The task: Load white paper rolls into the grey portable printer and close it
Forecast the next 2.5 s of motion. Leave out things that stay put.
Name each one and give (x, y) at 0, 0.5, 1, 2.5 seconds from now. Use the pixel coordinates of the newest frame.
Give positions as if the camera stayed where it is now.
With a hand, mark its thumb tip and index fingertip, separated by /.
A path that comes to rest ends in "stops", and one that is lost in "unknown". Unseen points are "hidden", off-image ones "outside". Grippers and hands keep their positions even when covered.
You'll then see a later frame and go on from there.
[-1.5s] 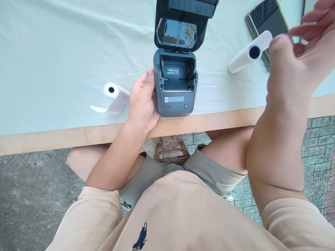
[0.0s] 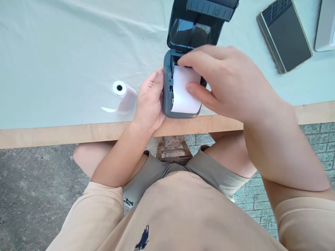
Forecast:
grey portable printer: (185, 66) (185, 66) (192, 70) (189, 71)
white paper roll: (185, 84) (186, 81) (191, 87) (190, 79)
left hand: (161, 66)/(176, 69) (181, 84)/(177, 67) (185, 98)/(181, 71) (164, 71)/(179, 68)
right hand: (191, 86)/(182, 78) (188, 115)/(178, 103) (242, 15)/(206, 10) (237, 18)/(239, 42)

